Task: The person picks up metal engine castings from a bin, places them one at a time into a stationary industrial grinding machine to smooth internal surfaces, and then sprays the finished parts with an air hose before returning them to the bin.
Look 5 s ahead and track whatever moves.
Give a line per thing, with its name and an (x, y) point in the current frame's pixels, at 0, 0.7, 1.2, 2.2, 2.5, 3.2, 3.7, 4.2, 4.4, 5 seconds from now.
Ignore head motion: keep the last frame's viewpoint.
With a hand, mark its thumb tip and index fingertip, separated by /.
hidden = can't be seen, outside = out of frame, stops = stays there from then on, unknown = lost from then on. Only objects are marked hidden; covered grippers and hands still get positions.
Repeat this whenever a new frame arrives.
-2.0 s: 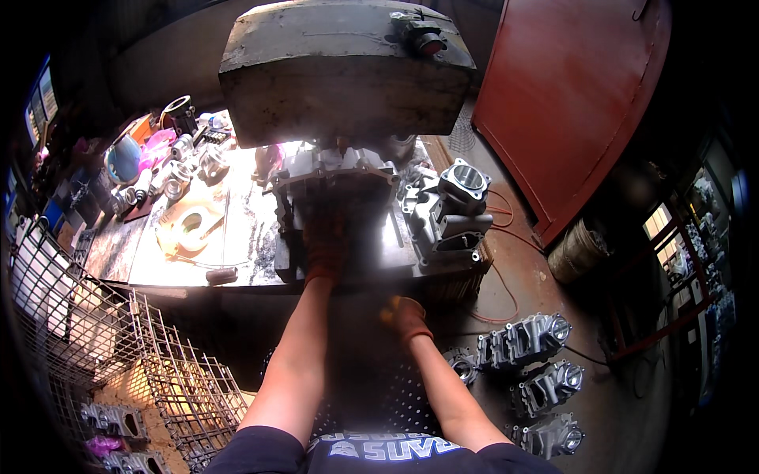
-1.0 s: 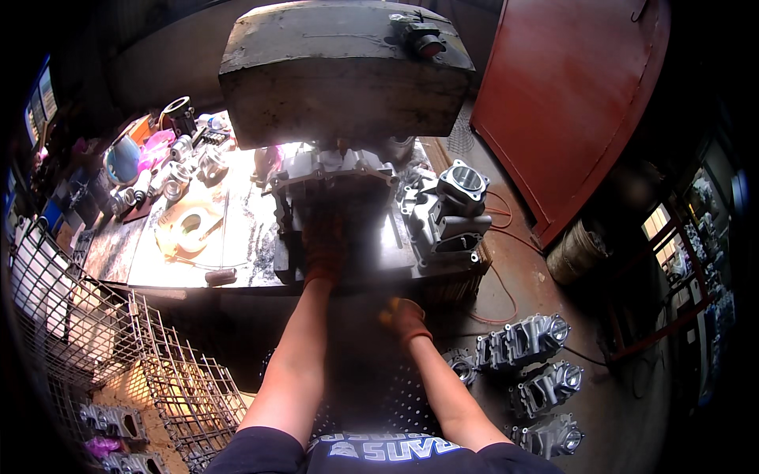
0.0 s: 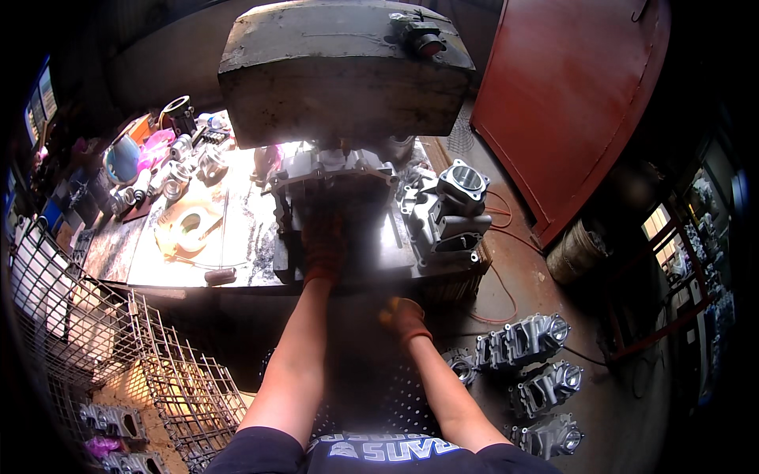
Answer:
right hand: (381, 317)/(392, 303) (384, 314)/(392, 302) (379, 310)/(387, 302) (385, 310)/(390, 301) (382, 308)/(386, 302) (377, 313)/(389, 308) (380, 307)/(388, 299) (370, 238)/(385, 229) (374, 233)/(387, 224) (379, 229)/(390, 223)

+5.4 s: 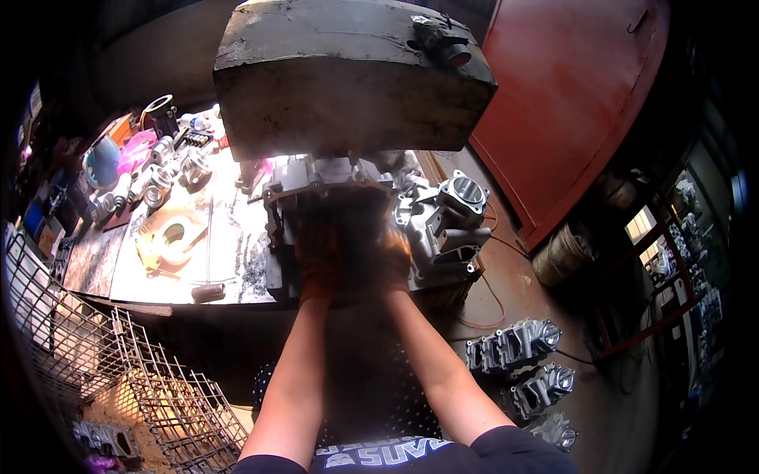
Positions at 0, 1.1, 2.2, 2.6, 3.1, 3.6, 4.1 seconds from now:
silver metal engine casting: (330, 213) (330, 214) (348, 264) (496, 355) (459, 367) (469, 364) hidden
left hand: (337, 246)/(330, 222) (339, 247)/(331, 223) (302, 268)/(295, 247) (468, 397)/(481, 367) (406, 358)/(421, 341) (111, 460)/(94, 445) outside
right hand: (370, 239)/(381, 233) (370, 243)/(383, 234) (417, 273)/(419, 260) (551, 290)/(533, 284) (491, 361)/(491, 347) (484, 343)/(478, 348) (391, 337)/(391, 329)

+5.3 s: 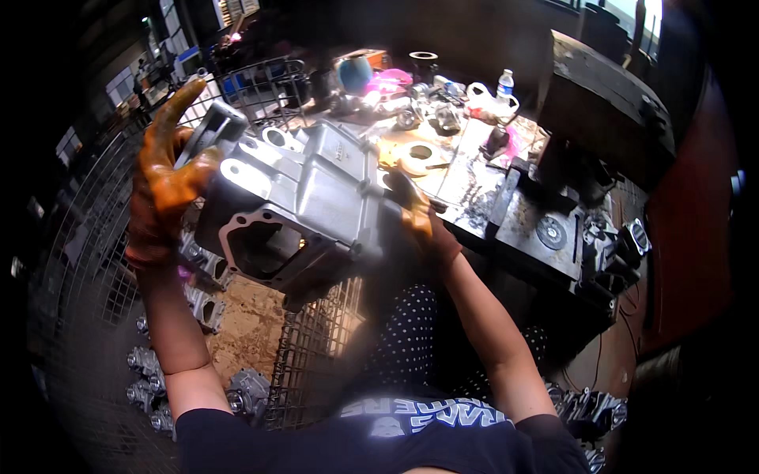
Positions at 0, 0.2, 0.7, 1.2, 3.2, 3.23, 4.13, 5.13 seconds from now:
silver metal engine casting: (296, 204) (418, 233) (551, 228) (544, 194) (547, 201) (548, 199) (538, 203) (533, 195)
left hand: (205, 157)/(192, 89) (381, 137)/(386, 89) (512, 209)/(519, 197) (514, 162)/(510, 156) (513, 177)/(507, 156) (512, 180)/(508, 159) (531, 226)/(538, 210) (528, 225)/(530, 209)
right hand: (382, 212)/(386, 180) (437, 214)/(445, 191) (565, 269)/(568, 258) (578, 217)/(580, 212) (645, 192)/(655, 188) (636, 208)/(646, 203) (495, 301)/(500, 295) (504, 299)/(505, 298)

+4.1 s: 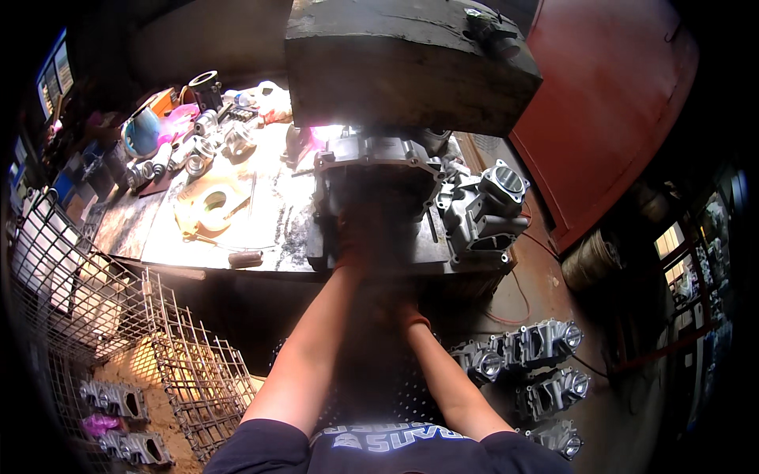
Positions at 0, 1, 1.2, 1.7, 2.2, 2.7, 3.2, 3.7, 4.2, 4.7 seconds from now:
silver metal engine casting: (375, 193) (364, 186) (362, 190) (374, 190) (377, 189) (387, 190) (367, 196) (352, 174) (362, 176) (379, 188)
left hand: (376, 223)/(377, 201) (374, 221)/(368, 202) (364, 226)/(363, 209) (367, 216)/(367, 206) (362, 218)/(369, 199) (386, 215)/(380, 190) (383, 216)/(370, 192) (383, 205)/(365, 186) (390, 201)/(376, 179) (392, 207)/(378, 179)
right hand: (378, 311)/(381, 300) (385, 308)/(387, 304) (382, 310)/(387, 301) (384, 309)/(391, 300) (385, 313)/(395, 295) (417, 292)/(406, 277) outside outside outside (412, 307)/(400, 275)

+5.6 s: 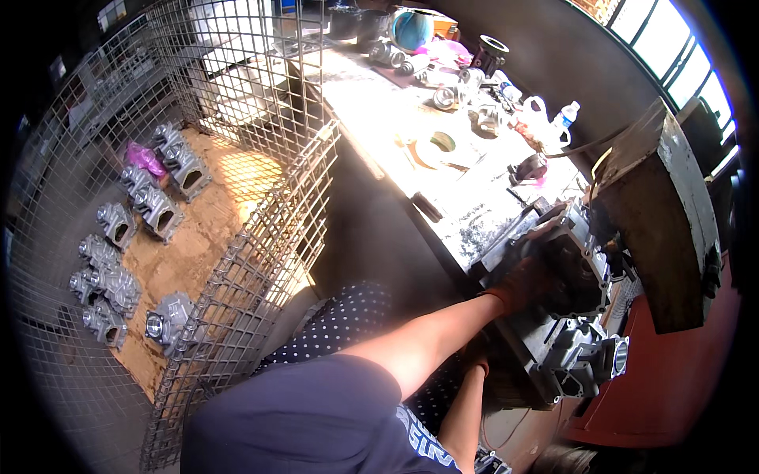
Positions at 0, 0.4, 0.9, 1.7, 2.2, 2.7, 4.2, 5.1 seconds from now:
silver metal engine casting: (557, 263) (559, 264) (560, 262) (547, 264) (541, 262) stops
left hand: (553, 278)/(558, 268) (557, 282)/(563, 278) (549, 287)/(552, 275) (526, 290)/(550, 271) (515, 272)/(537, 262) (509, 265)/(533, 260) stops
right hand: (462, 342)/(468, 332) (462, 351)/(472, 338) (464, 341)/(472, 328) (468, 322)/(479, 316) (466, 322)/(475, 318) stops

